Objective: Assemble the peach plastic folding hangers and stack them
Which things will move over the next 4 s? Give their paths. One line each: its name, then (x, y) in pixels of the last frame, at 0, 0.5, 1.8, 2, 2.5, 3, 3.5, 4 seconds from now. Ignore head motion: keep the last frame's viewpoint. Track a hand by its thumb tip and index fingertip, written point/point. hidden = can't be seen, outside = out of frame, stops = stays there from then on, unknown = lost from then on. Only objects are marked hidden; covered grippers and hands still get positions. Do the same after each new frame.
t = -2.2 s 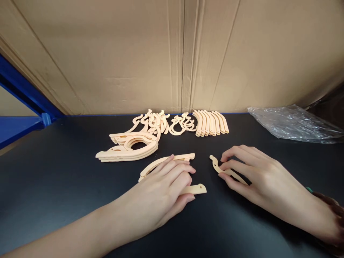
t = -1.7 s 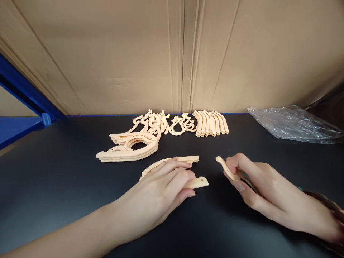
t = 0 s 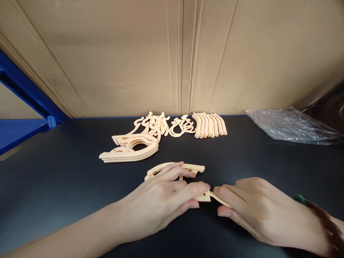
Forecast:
peach folding hanger: (178, 176) (179, 177) (180, 178) (180, 182) (182, 196) (185, 195) (211, 204) (205, 203)
peach notched hanger arm: (225, 203) (222, 206) (223, 211) (221, 212) (209, 193) (203, 192) (197, 190) (193, 202)
left hand: (194, 201)/(206, 191) (196, 200)/(192, 203) (200, 209)/(193, 205) (195, 198)/(200, 182) (175, 170)/(191, 161) (174, 169)/(192, 152) (185, 191)/(201, 160) (197, 229)/(204, 162)
right hand: (219, 207)/(228, 213) (218, 211)/(219, 198) (218, 222)/(225, 211) (218, 218)/(226, 217) (248, 200)/(223, 215) (234, 211)/(214, 222) (230, 185)/(212, 182) (221, 209)/(216, 206)

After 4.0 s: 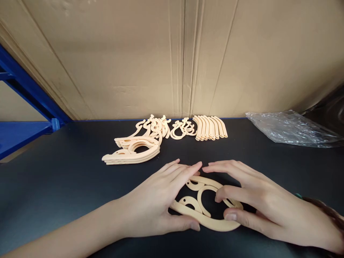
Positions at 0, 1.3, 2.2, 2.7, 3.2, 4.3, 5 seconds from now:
peach folding hanger: (207, 205) (144, 139) (135, 144) (134, 145) stops
peach notched hanger arm: (195, 204) (138, 143) hidden hidden hidden hidden hidden
left hand: (199, 231)/(206, 164) (137, 147)/(143, 120) (126, 155)/(132, 130) (120, 158)/(128, 128) (122, 154)/(127, 125) (119, 156)/(124, 124) (118, 161)/(121, 127)
right hand: (223, 211)/(218, 208) (222, 175)/(217, 183) (219, 182)/(217, 192) (219, 182)/(219, 194) (219, 181)/(218, 194) stops

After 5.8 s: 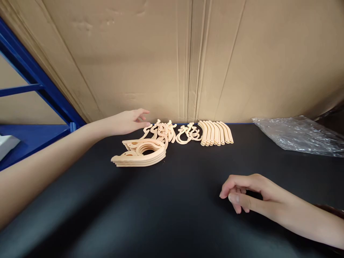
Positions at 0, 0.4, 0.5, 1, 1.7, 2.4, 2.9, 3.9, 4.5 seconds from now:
peach notched hanger arm: hidden (164, 137) (164, 136) (161, 131) (178, 120) (236, 193) (236, 180) (237, 183) (233, 192)
peach notched hanger arm: hidden hidden hidden hidden hidden hidden (153, 133) (154, 130) (220, 200)
left hand: (153, 125)/(149, 114) (164, 134)/(160, 119) (165, 134)/(161, 121) (163, 130)/(160, 127) (178, 121)/(172, 120) (224, 177)/(218, 176) (159, 129)/(153, 126) (158, 124)/(153, 124) (213, 175)/(206, 178)
right hand: (224, 192)/(222, 203) (226, 190)/(223, 201) (226, 189)/(222, 201) (225, 190)/(221, 199) (225, 183)/(216, 180) (224, 182)/(225, 184) (226, 171)/(228, 175) (225, 177)/(225, 179) (226, 182)/(225, 187)

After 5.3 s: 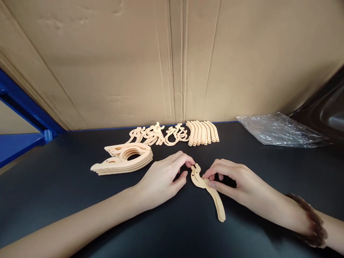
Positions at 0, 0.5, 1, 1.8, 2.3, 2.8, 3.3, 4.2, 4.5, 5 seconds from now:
peach notched hanger arm: (210, 186) (205, 192) (204, 195) (187, 203) (187, 201) (187, 202) (187, 201) (187, 205) stops
peach notched hanger arm: (208, 188) (201, 193) (200, 197) (181, 204) (182, 202) (182, 202) (182, 202) (182, 204) stops
left hand: (185, 172)/(193, 169) (180, 165)/(192, 165) (184, 191)/(193, 189) (174, 185)/(182, 182) (167, 176)/(177, 173) (167, 171)/(176, 171) (171, 178)/(178, 177) (167, 174)/(176, 172) (168, 174)/(177, 174) (168, 178)/(178, 178)
right hand: (206, 181)/(204, 184) (206, 191)/(200, 193) (205, 199)/(198, 198) (207, 234)/(183, 210) (205, 242)/(180, 214) (208, 236)/(185, 214) (205, 234)/(184, 210) (207, 231)/(184, 212) (208, 233)/(183, 212) (208, 235)/(181, 212)

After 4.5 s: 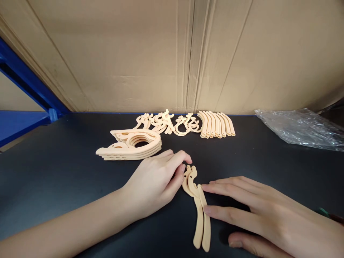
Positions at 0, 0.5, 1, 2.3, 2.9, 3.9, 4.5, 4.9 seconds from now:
peach notched hanger arm: (203, 201) (203, 202) (204, 203) (185, 193) (185, 186) (190, 173) (190, 171) (188, 166)
peach notched hanger arm: (197, 201) (199, 202) (198, 202) (183, 172) (183, 174) (188, 168) (189, 166) (187, 162)
left hand: (181, 165)/(190, 165) (181, 170)/(193, 170) (183, 172)/(193, 174) (186, 174)/(195, 170) (194, 187)/(199, 166) (184, 171)/(198, 168) (188, 172)/(197, 166) (184, 172)/(193, 166)
right hand: (227, 235)/(199, 209) (228, 238)/(197, 210) (227, 237)/(198, 213) (228, 225)/(205, 209) (226, 225)/(205, 198) (228, 218)/(206, 200) (228, 218)/(207, 201) (232, 181)/(217, 167)

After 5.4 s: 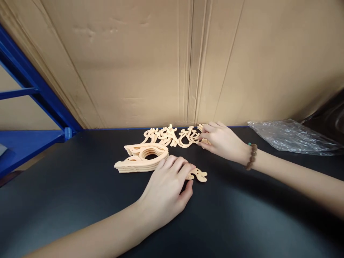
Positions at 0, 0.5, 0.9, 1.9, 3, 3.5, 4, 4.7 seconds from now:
peach hanger hook: (197, 137) (195, 136) (209, 140) (223, 192) (223, 196) stops
pair of curved peach hanger bars: (228, 135) (228, 135) (228, 135) (228, 135) (227, 134) (233, 132) (238, 130) (222, 160)
right hand: (200, 141)/(201, 142) (192, 138)/(194, 134) (206, 145)/(209, 149) (235, 199)/(244, 207) (222, 131)/(223, 127) unknown

